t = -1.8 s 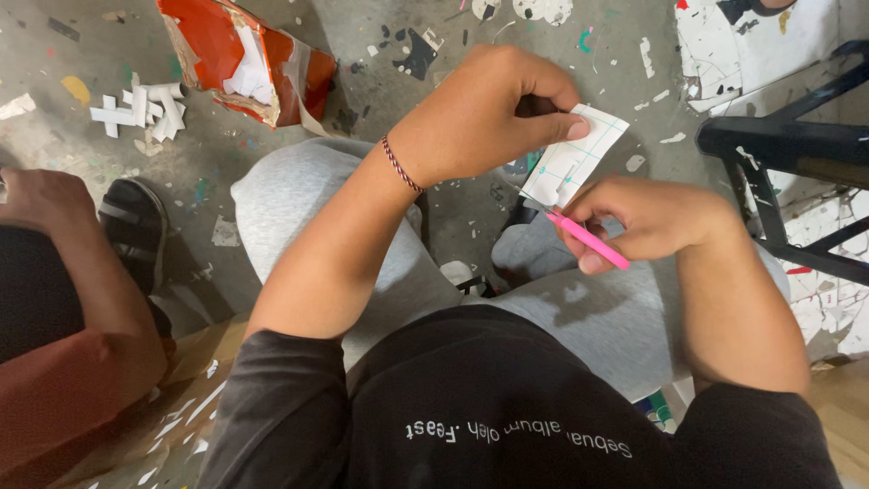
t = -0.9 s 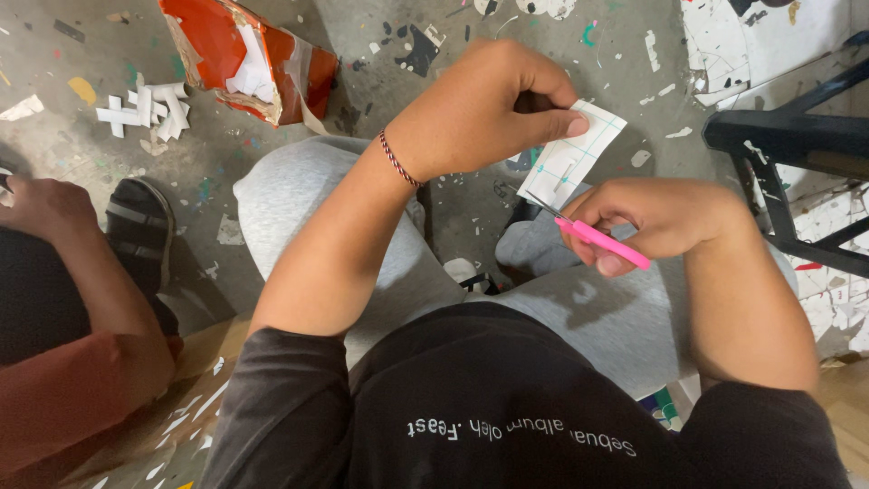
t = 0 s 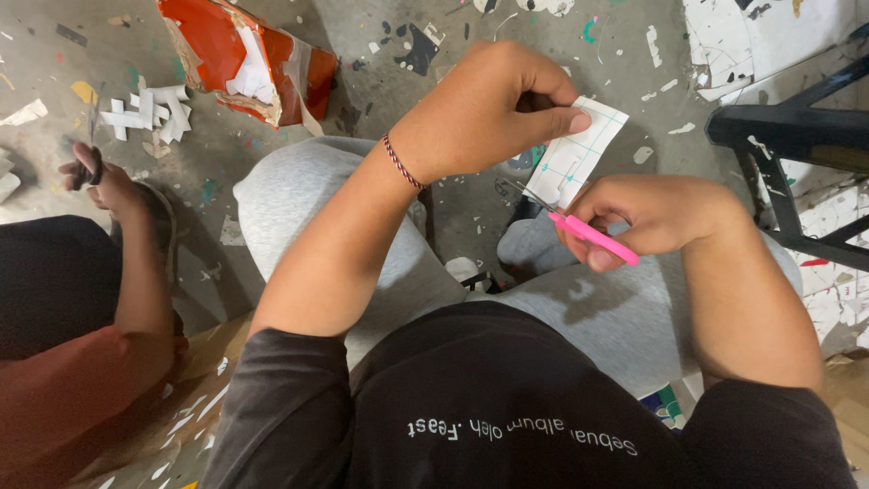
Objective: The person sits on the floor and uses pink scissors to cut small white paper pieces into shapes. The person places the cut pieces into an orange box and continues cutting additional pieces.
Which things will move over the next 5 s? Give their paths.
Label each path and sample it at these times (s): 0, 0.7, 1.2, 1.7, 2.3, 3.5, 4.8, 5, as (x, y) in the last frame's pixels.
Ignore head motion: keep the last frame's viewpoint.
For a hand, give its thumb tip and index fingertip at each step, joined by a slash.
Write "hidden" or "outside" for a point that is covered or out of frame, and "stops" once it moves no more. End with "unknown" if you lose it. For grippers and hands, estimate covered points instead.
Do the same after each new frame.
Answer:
pink scissors: (568, 223) (573, 223) (588, 211) (588, 213) (590, 198) (600, 199) (602, 199) (608, 192)
white paper with green grid lines: (576, 152) (578, 147) (581, 113) (585, 117) (583, 97) (581, 99) (586, 109) (586, 108)
left hand: (584, 120)/(571, 119) (580, 118)/(549, 119) (571, 89)/(558, 92) (575, 93)/(564, 90) (568, 80)/(553, 76) (554, 103)/(543, 84) (566, 121)/(562, 100) (562, 122)/(555, 100)
right hand: (595, 278)/(593, 263) (598, 277)/(596, 263) (610, 270)/(608, 256) (609, 271)/(611, 255) (609, 262)/(604, 247) (615, 258)/(618, 239) (623, 265)/(622, 243) (620, 256)/(621, 239)

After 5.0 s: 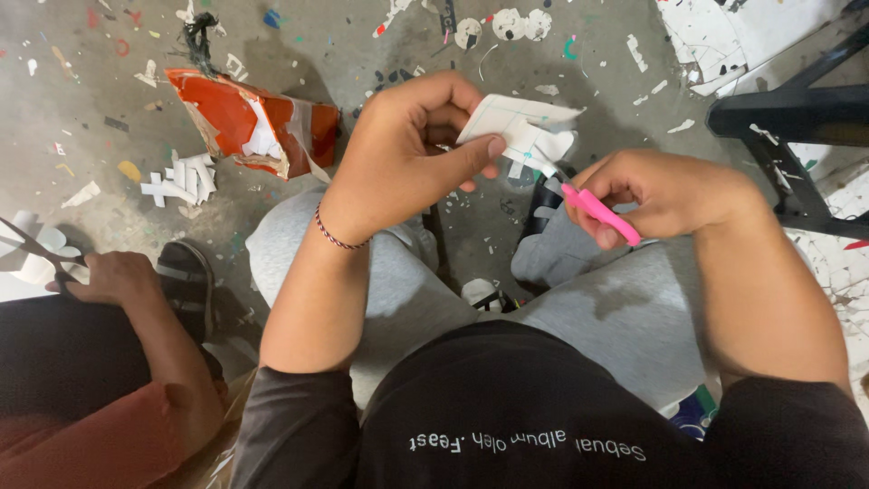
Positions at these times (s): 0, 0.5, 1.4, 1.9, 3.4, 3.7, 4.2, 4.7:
pink scissors: (580, 197) (588, 187) (595, 183) (593, 184) (573, 197) stops
left hand: (500, 145)/(491, 126) (504, 169)/(503, 160) (517, 165)/(524, 161) (505, 153)/(507, 152) (498, 128)/(495, 137) (498, 132)/(494, 138) (491, 124)/(487, 139) (490, 124)/(487, 136)

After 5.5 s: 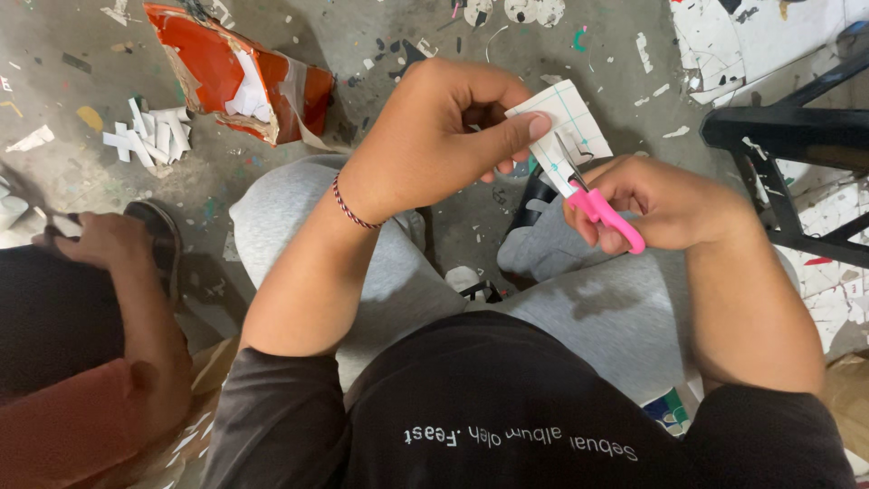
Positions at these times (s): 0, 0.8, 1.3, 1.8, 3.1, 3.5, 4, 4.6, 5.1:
pink scissors: (588, 198) (586, 195) (589, 199) (591, 201) (579, 210) (562, 226) (566, 219) (597, 204) (605, 205)
white paper with green grid lines: (561, 130) (564, 128) (572, 136) (573, 131) (561, 153) (538, 181) (538, 172) (574, 137) (581, 135)
left hand: (543, 124)/(536, 136) (544, 124)/(534, 129) (550, 128)/(541, 134) (543, 124)/(557, 116) (547, 123)/(548, 137) (549, 150)/(523, 154) (542, 134)/(509, 147) (536, 145)/(510, 156) (566, 159)/(569, 161)
right hand: (600, 257)/(596, 242) (594, 254)/(589, 238) (594, 256)/(596, 243) (599, 260)/(598, 244) (591, 268)/(592, 249) (574, 264)/(573, 259) (584, 268)/(579, 261) (601, 262)/(590, 238) (610, 267)/(606, 245)

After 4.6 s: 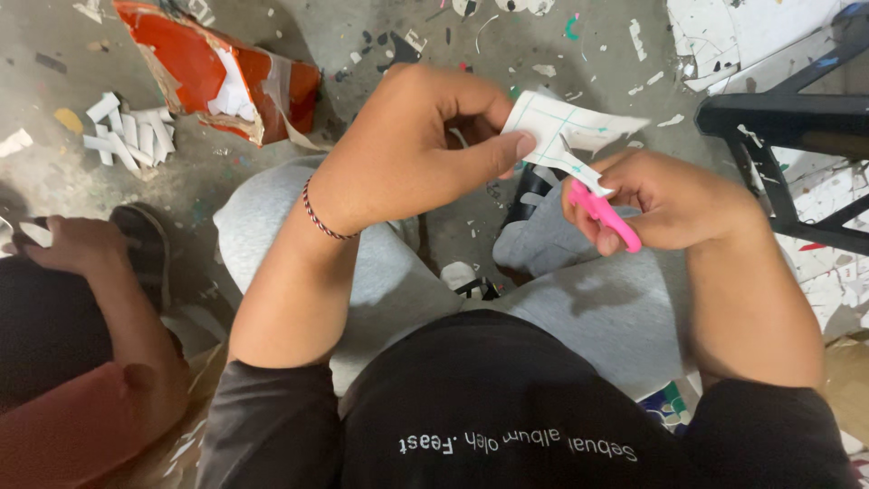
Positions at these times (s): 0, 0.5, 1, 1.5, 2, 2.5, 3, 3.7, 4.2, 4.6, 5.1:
pink scissors: (591, 198) (599, 200) (597, 205) (607, 197) (607, 195) (603, 197) (604, 192) (750, 95) (715, 117) (792, 83) (672, 99)
white paper with green grid lines: (563, 133) (571, 132) (563, 144) (572, 134) (570, 132) (570, 135) (570, 130) (569, 133) (559, 152) (505, 62) (573, 29)
small white paper cutout: hidden hidden hidden hidden hidden hidden hidden hidden hidden (644, 95) (582, 100)
left hand: (524, 143)/(498, 155) (555, 158)/(559, 159) (553, 168)/(538, 183) (562, 160)/(551, 181) (565, 153)/(554, 175) (565, 156)/(553, 179) (571, 148)/(574, 164) (559, 143)/(571, 140) (536, 151)/(535, 162) (469, 88)/(484, 26) (566, 98)/(572, 90)
right hand: (596, 258)/(584, 233) (605, 264)/(601, 240) (618, 272)/(604, 238) (610, 254)/(592, 225) (607, 231)/(585, 213) (604, 236)/(586, 220) (600, 229)/(589, 217) (691, 174)/(664, 140) (615, 150)/(679, 102) (677, 102)/(746, 82) (601, 122)/(638, 100)

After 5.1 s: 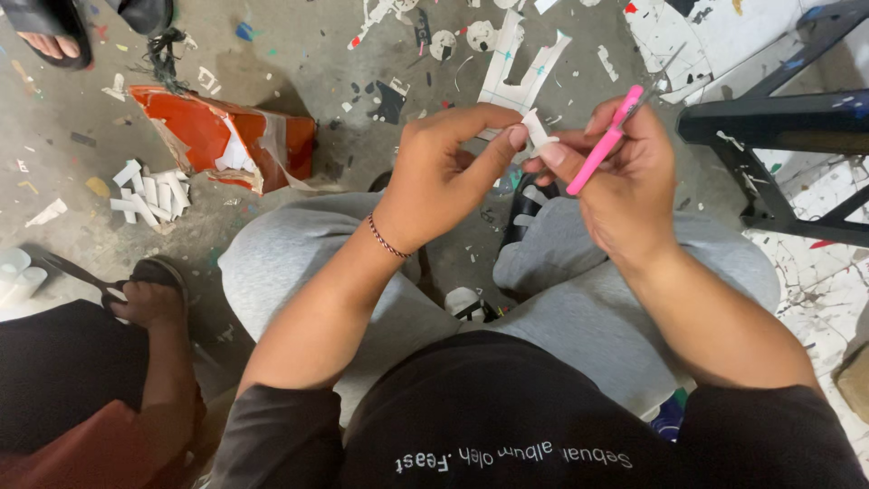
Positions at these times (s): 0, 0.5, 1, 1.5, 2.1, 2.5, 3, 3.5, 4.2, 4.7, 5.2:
pink scissors: (618, 125) (625, 119) (602, 131) (616, 130) (620, 130) (625, 133) (626, 139) (665, 117) (685, 105) (677, 124) (669, 120)
white paper with green grid lines: (517, 75) (514, 79) (515, 82) (537, 109) (533, 90) (546, 99) (536, 113) (519, 76) (531, 90) (527, 118) (555, 94)
small white paper cutout: (536, 132) (519, 144) (522, 145) (532, 150) (546, 132) (552, 138) (545, 152) (574, 128) (594, 117) (594, 126) (591, 128)
left hand: (519, 133)/(524, 125) (511, 129)/(515, 133) (516, 137)/(520, 139) (521, 152)/(528, 161) (522, 150)/(523, 152) (527, 158)/(528, 148) (516, 143)/(527, 162) (523, 150)/(540, 130) (524, 152)/(529, 142) (523, 177)/(511, 171) (546, 166)/(545, 133)
right hand: (558, 150)/(589, 128) (550, 152)/(579, 127) (545, 159)/(577, 132) (550, 157)/(590, 125) (559, 151)/(603, 127) (559, 156)/(601, 127) (556, 154)/(604, 133) (581, 130)/(635, 113) (604, 118)/(650, 108) (621, 125)/(660, 112) (647, 117)/(643, 125)

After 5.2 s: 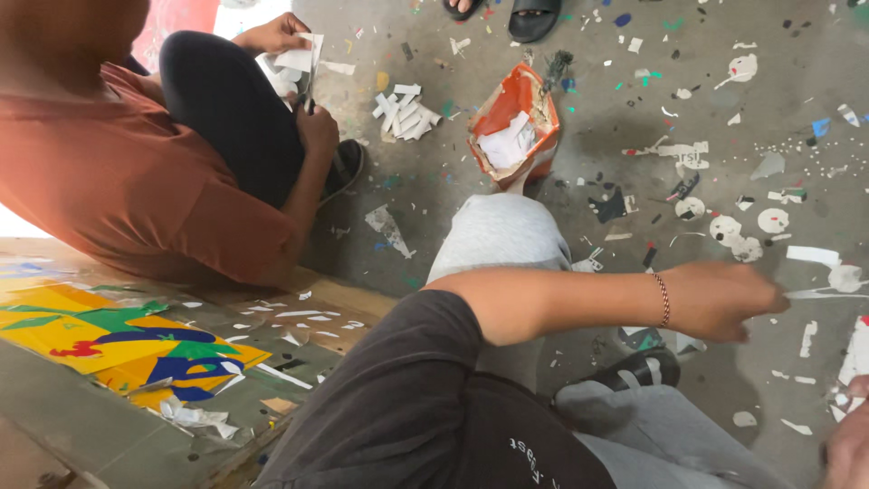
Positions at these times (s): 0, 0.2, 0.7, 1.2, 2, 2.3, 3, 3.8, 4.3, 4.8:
pink scissors: outside outside outside outside outside outside (802, 362) (774, 358) (772, 358) (797, 362)
white paper with green grid lines: (817, 292) (840, 280) (808, 278) (752, 274) (759, 294) (755, 280) (749, 276) (751, 288) (747, 285) (756, 276)
small white paper cutout: (837, 338) (837, 337) (838, 335) (817, 336) (801, 334) (813, 312) (815, 313) (813, 329) (802, 329) (810, 308)
left hand: (759, 336)/(776, 313) (790, 325)/(780, 312) (775, 295)/(809, 261) (713, 291)/(784, 284) (788, 342)/(807, 327) (800, 321)/(795, 323) (794, 318)/(802, 308) (806, 330)/(798, 334) (799, 325)/(795, 326) (800, 313)/(803, 304)
right hand: (858, 377)/(847, 381) (851, 361)/(866, 368) (840, 338)/outside (831, 344)/outside (834, 344)/outside (793, 362)/(828, 330) (742, 396)/(745, 360) (729, 385)/(730, 362) (730, 392)/(733, 386) (744, 390)/(749, 373)

